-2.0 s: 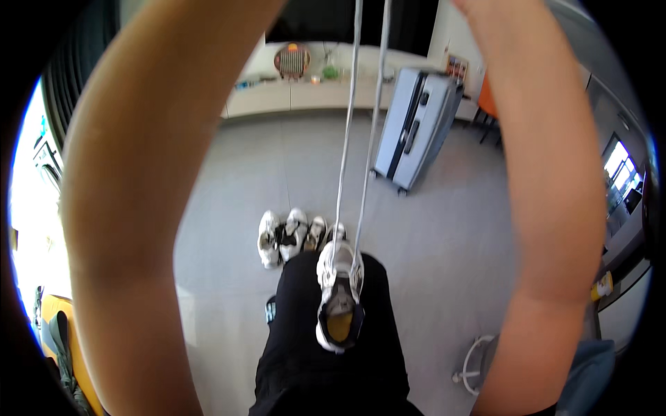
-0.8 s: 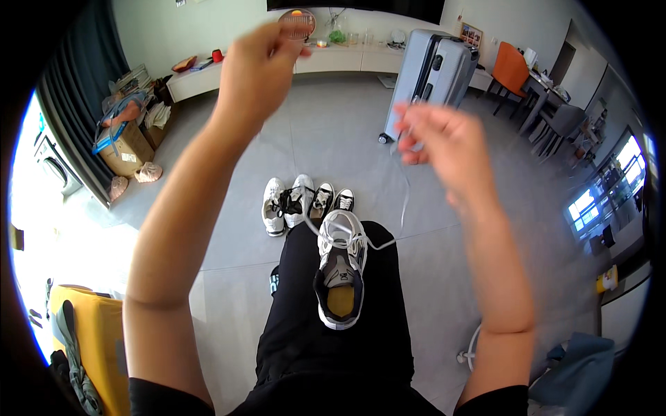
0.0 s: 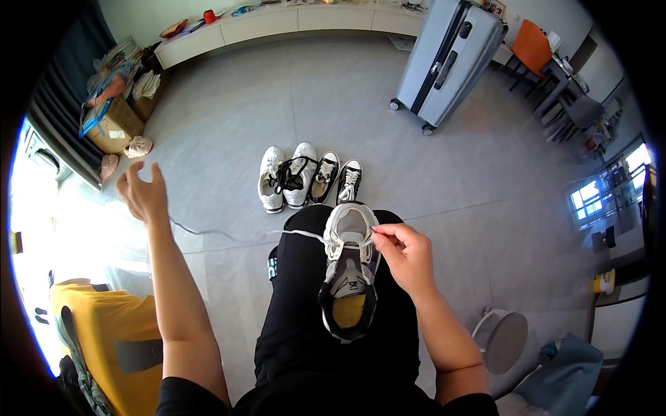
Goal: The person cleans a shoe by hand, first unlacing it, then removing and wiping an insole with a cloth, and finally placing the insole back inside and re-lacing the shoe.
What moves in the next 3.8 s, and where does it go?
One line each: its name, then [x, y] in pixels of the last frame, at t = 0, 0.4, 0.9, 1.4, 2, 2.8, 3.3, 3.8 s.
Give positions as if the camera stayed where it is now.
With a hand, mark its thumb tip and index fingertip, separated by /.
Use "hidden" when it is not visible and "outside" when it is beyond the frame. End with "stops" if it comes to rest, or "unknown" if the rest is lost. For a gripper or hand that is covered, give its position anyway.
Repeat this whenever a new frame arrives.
white shoelace: [338, 242] [342, 245] [340, 250] [336, 250] [347, 256] [341, 253] [348, 252] [353, 253]
left hand: [155, 165]/[143, 165] [343, 261]/[329, 252] [329, 259]/[332, 255] [328, 252]/[330, 252] [334, 255]/[332, 256] [301, 235]/[305, 240] [327, 248]/[324, 252] [312, 250]/[314, 256]
right hand: [374, 236]/[373, 230] [355, 256]/[355, 248] [348, 260]/[350, 261] [341, 261]/[347, 257] [355, 272]/[363, 248] [361, 272]/[375, 256] [363, 266]/[368, 262] [380, 244]/[381, 241]

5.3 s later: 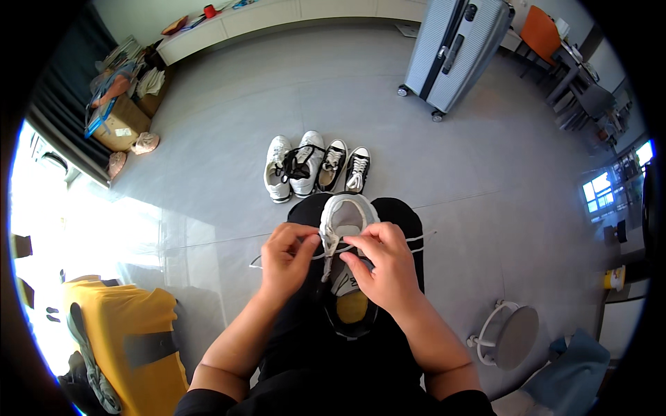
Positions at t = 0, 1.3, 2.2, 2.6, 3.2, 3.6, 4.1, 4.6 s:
white shoelace: [335, 250] [341, 245] [339, 247] [337, 248] [338, 249] [332, 249] [338, 250] [349, 254]
left hand: [317, 240]/[315, 230] [321, 238]/[317, 237] [325, 254]/[321, 253] [304, 252]/[298, 252] [319, 250]/[321, 236] [311, 242]/[311, 243] [319, 249]/[313, 250] [315, 252]/[312, 250]
right hand: [349, 255]/[352, 240] [364, 237]/[367, 228] [352, 255]/[352, 242] [357, 253]/[357, 244] [353, 252]/[352, 247] [350, 254]/[350, 246] [350, 254]/[353, 248] [381, 251]/[385, 248]

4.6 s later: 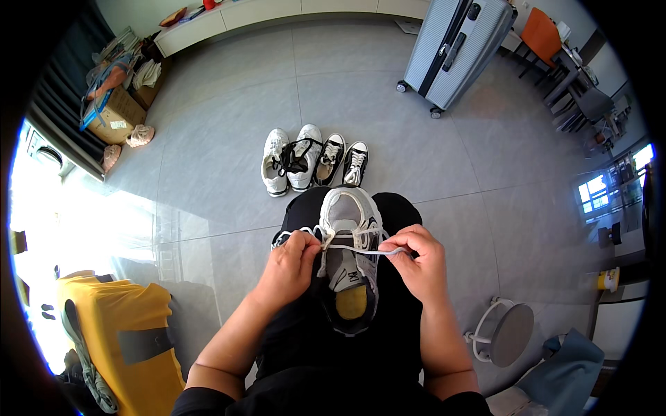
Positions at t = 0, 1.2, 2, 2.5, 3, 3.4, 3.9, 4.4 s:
white shoelace: [351, 249] [346, 247] [338, 245] [340, 246] [349, 247] [343, 247] [328, 240] [344, 242]
left hand: [316, 247]/[312, 245] [309, 256]/[317, 245] [307, 247]/[306, 245] [317, 250]/[319, 242] [341, 254]/[343, 239] [321, 249]/[322, 244] [269, 221]/[270, 221] [325, 248]/[327, 241]
right hand: [383, 246]/[387, 244] [363, 269]/[361, 247] [360, 249]/[361, 244] [360, 252]/[356, 245] [359, 257]/[358, 243] [362, 256]/[367, 223] [364, 256]/[373, 222] [365, 256]/[367, 230]

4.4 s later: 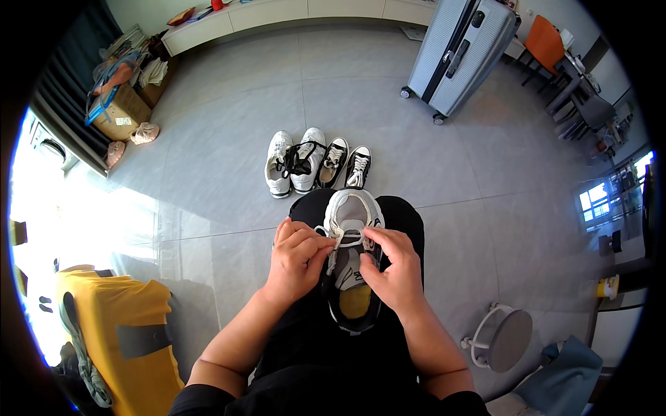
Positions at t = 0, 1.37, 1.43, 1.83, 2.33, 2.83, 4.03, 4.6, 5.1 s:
white and grey sneaker: [351, 262] [351, 263] [350, 263] [351, 264] [359, 271] [362, 272] [356, 263] [356, 263] [360, 278]
white shoelace: [346, 242] [340, 241] [340, 241] [340, 241] [363, 211] [368, 218] [408, 226] [419, 236] [387, 218]
left hand: [327, 248]/[329, 240] [332, 251]/[323, 253] [332, 251]/[323, 254] [323, 230]/[324, 230] [377, 231]/[377, 221] [373, 244]/[373, 235] [339, 230]/[336, 226] [346, 225]/[341, 214] [383, 242]/[383, 234]
right hand: [366, 256]/[369, 230] [365, 257]/[363, 237] [365, 257]/[363, 237] [365, 258]/[363, 238] [367, 249]/[369, 228] [377, 231]/[373, 222] [523, 220]/[517, 213] [486, 216]/[477, 209] [408, 222]/[406, 214]

